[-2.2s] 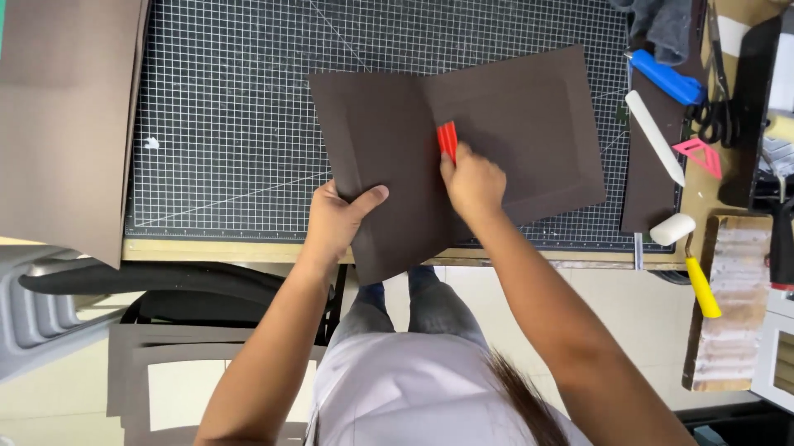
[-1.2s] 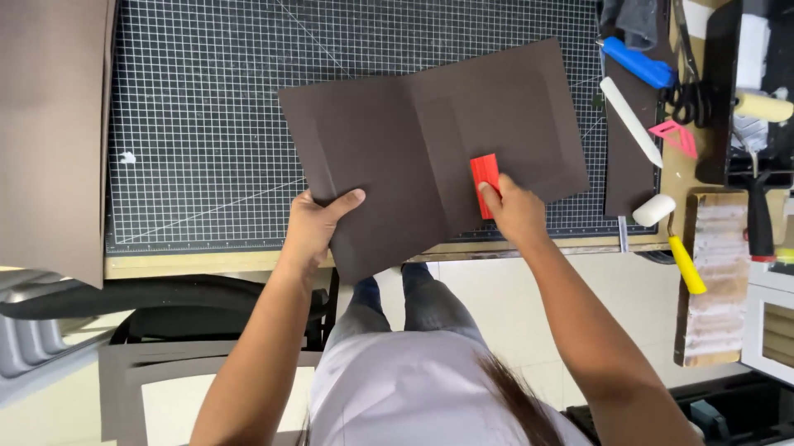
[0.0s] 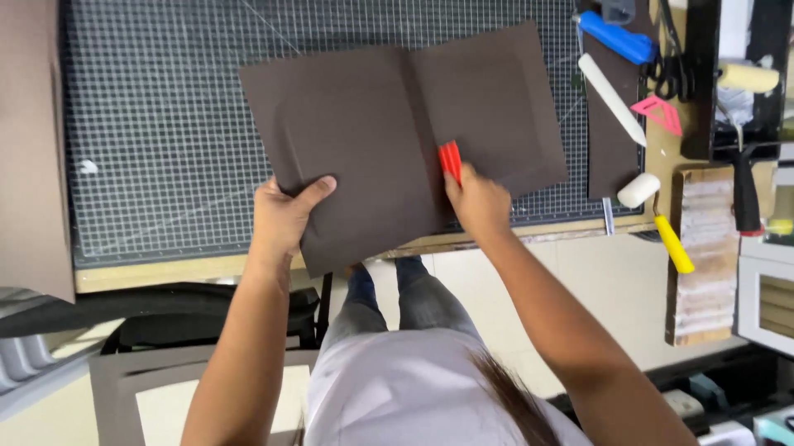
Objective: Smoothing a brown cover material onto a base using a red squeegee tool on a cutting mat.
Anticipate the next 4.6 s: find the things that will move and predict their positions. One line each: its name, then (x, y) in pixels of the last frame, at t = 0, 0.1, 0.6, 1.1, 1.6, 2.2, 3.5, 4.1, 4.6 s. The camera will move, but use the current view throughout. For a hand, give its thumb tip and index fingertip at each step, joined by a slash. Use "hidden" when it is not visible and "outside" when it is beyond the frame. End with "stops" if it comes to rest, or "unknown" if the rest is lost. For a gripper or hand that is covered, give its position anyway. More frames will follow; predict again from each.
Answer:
red squeegee: (450, 161) (460, 190) (464, 160) (437, 74) (437, 98) (412, 162) (398, 116) (403, 171) (399, 168)
left hand: (341, 181)/(323, 171) (335, 182)/(318, 170) (383, 188)/(381, 157) (426, 243)/(427, 211) (424, 246)/(427, 212) (425, 243)/(426, 210) (377, 188)/(371, 152) (371, 184)/(370, 153) (365, 185)/(369, 152)
right hand: (449, 178)/(463, 185) (456, 198)/(472, 204) (469, 170)/(472, 139) (445, 84)/(444, 60) (444, 107)/(446, 80) (420, 170)/(407, 146) (407, 126)/(399, 96) (410, 171)/(399, 151) (405, 174)/(391, 153)

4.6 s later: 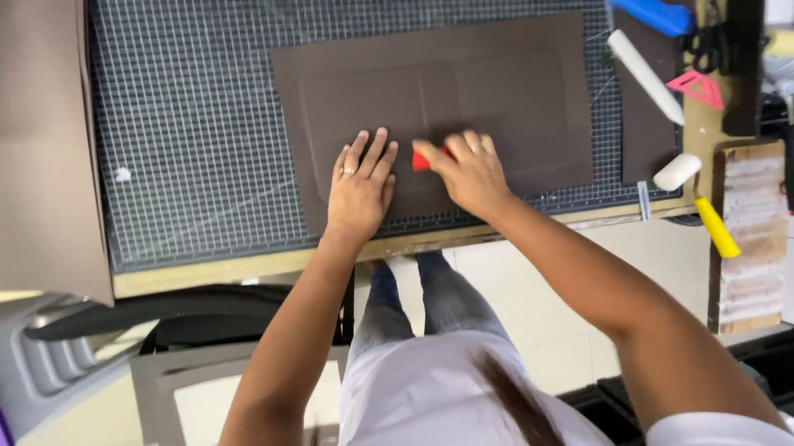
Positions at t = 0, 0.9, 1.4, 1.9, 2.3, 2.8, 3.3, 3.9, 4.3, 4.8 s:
red squeegee: (424, 159) (406, 108) (415, 49) (434, 111) (424, 63) (426, 87) (429, 94) (466, 131) (419, 82) (424, 138)
left hand: (390, 177)/(393, 144) (402, 228)/(400, 195) (404, 226)/(402, 196) (400, 156)/(399, 119) (399, 158)/(397, 120) (399, 157)/(397, 120) (400, 156)/(399, 120) (402, 154)/(400, 122) (398, 192)/(401, 164) (401, 196)/(402, 164)
right hand: (431, 164)/(416, 144) (415, 118)/(409, 87) (421, 61)/(415, 28) (424, 123)/(444, 125) (417, 78)/(436, 75) (420, 101)/(438, 101) (422, 108)/(440, 108) (465, 145)/(477, 125) (429, 90)/(429, 68) (433, 148)/(430, 128)

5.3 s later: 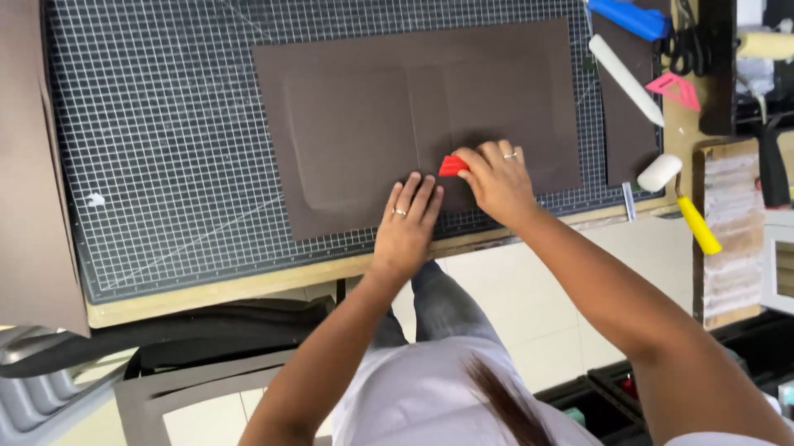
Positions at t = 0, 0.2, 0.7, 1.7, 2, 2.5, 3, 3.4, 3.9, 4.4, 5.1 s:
red squeegee: (453, 165) (448, 93) (451, 154) (455, 105) (451, 61) (486, 144) (431, 61) (452, 57) (355, 63) (493, 60) (560, 50)
left hand: (429, 218)/(441, 190) (430, 226)/(441, 194) (428, 222)/(441, 192) (431, 175)/(430, 137) (431, 172)/(432, 137) (428, 174)/(429, 142) (429, 175)/(428, 156) (448, 162)/(441, 119) (446, 162)/(436, 129) (403, 163)/(386, 122) (401, 163)/(386, 121)
right hand: (458, 173)/(458, 153) (455, 101)/(457, 77) (460, 161)/(458, 142) (448, 118)/(468, 121) (447, 74)/(463, 81) (490, 158)/(497, 131) (439, 67)/(432, 44) (461, 61)/(452, 42) (367, 70)/(352, 46) (492, 77)/(510, 46) (555, 67)/(587, 24)

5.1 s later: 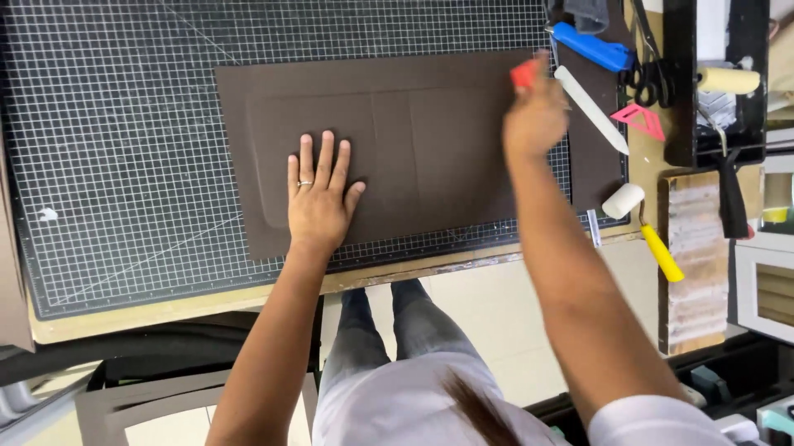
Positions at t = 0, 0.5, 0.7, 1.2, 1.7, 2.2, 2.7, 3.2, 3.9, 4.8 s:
red squeegee: (525, 76) (512, 71) (467, 91) (456, 146) (511, 171) (544, 168) (513, 118) (487, 102) (425, 149) (442, 130)
left hand: (363, 184)/(347, 142) (361, 185)/(344, 141) (363, 185)/(347, 144) (326, 210)/(304, 170) (326, 211)/(303, 170) (325, 209)/(301, 169) (361, 215)/(338, 174) (360, 216)/(336, 173) (393, 230)/(383, 188) (430, 231)/(432, 197)
right hand: (521, 91)/(548, 52) (504, 82)/(525, 68) (471, 96)/(498, 80) (455, 157)/(479, 143) (483, 181)/(506, 163) (538, 175)/(566, 155) (509, 133)/(536, 99) (490, 111)/(504, 76) (437, 156)/(425, 144) (454, 139)/(448, 132)

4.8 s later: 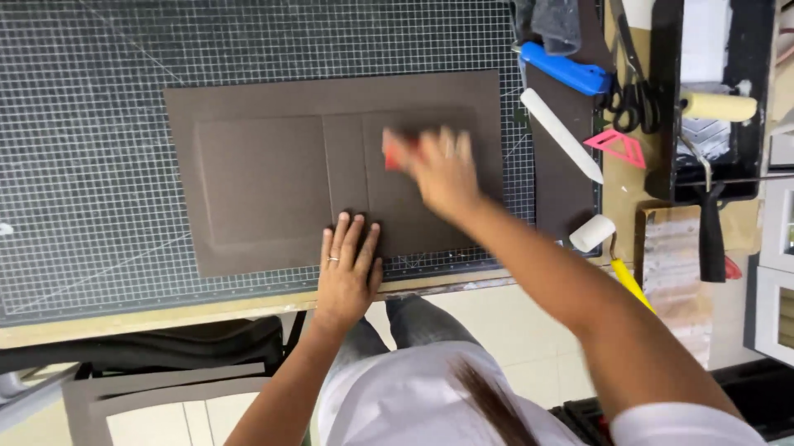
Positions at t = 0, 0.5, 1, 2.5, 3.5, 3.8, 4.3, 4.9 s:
red squeegee: (396, 154) (445, 125) (462, 127) (507, 80) (398, 117) (384, 167) (326, 227) (320, 153)
left hand: (378, 259)/(377, 225) (388, 262)/(400, 230) (390, 262)/(403, 233) (461, 219)/(460, 175) (422, 292)/(420, 251) (419, 290)/(419, 250) (370, 279)/(355, 244) (348, 293)/(334, 256)
right hand: (406, 164)/(404, 155) (454, 134)/(449, 120) (474, 133)/(464, 118) (508, 94)/(526, 61) (411, 132)/(403, 100) (400, 174)/(387, 153) (343, 228)/(319, 216) (335, 164)/(318, 140)

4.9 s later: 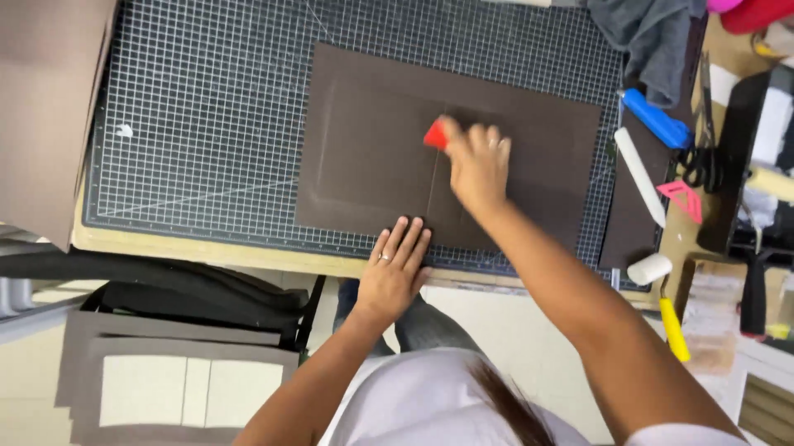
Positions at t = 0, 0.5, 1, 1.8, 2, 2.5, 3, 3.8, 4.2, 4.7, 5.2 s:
red squeegee: (438, 134) (429, 194) (421, 175) (342, 159) (344, 76) (334, 103) (335, 79) (315, 171) (311, 200) (363, 135) (382, 200)
left hand: (429, 270)/(429, 231) (426, 269)/(427, 230) (424, 270)/(427, 230) (369, 250)/(363, 214) (367, 250)/(363, 214) (371, 250)/(364, 212) (358, 252)/(352, 215) (348, 252)/(342, 222) stops
right hand: (447, 148)/(442, 121) (444, 204)/(432, 185) (436, 183)/(428, 164) (370, 163)/(341, 144) (364, 92)/(348, 56) (350, 117)/(334, 88) (349, 94)/(339, 60) (328, 182)/(317, 160) (325, 209)/(307, 189) (375, 146)/(369, 118) (395, 197)/(381, 188)

